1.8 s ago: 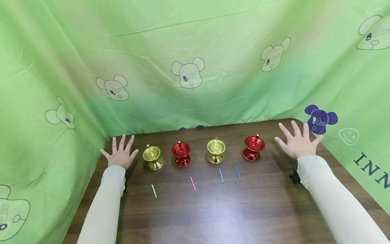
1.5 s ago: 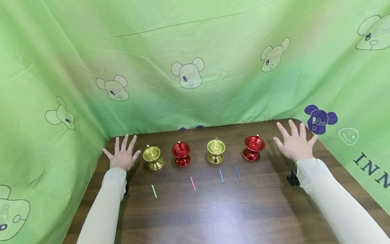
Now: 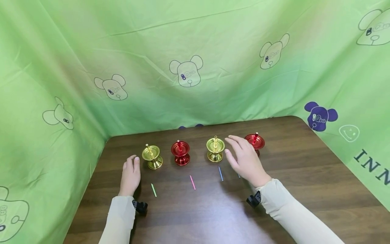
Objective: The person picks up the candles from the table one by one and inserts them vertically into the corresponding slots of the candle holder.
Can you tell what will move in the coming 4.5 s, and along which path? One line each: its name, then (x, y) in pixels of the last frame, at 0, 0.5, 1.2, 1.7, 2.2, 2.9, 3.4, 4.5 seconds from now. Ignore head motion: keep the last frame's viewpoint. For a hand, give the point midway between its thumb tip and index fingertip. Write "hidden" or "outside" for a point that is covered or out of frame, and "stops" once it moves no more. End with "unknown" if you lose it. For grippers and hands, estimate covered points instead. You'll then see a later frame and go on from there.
left hand: (147, 156) (151, 164) (159, 173) (163, 179) (163, 182) (162, 186) (161, 186) (159, 186)
right hand: (236, 144) (216, 149) (192, 156) (179, 158) (169, 160) (163, 158) stops

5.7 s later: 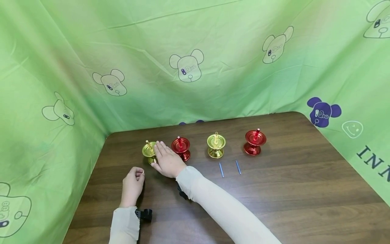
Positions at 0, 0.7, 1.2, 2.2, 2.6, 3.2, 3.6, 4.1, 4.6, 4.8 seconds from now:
green candle: hidden (138, 167) (137, 163) (135, 155) (135, 152) (136, 147) (137, 143) (139, 140) (142, 137) (143, 137)
left hand: (153, 172) (148, 166) (146, 161) (143, 150) (142, 147) (144, 142) (144, 138) (145, 135) (148, 133) (149, 133)

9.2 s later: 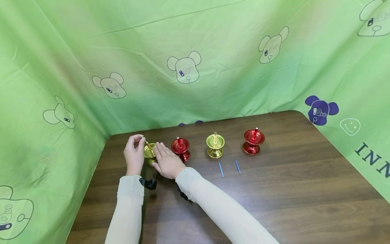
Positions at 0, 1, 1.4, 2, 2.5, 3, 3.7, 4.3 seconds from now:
left hand: (154, 137) (154, 137) (154, 137) (155, 140) (153, 144) (150, 149) (158, 154) (176, 149)

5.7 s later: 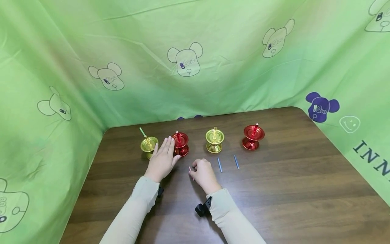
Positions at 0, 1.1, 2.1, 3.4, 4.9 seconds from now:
pink candle: (191, 171) (194, 170) (194, 163) (193, 152) (183, 132)
right hand: (202, 170) (205, 174) (205, 165) (202, 148) (193, 127)

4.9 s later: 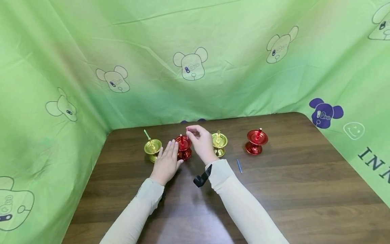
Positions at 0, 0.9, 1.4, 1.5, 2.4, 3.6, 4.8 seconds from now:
pink candle: (187, 134) (181, 130) stops
right hand: (197, 130) (190, 126) (189, 127) (189, 127) (189, 129) (190, 130) (215, 137)

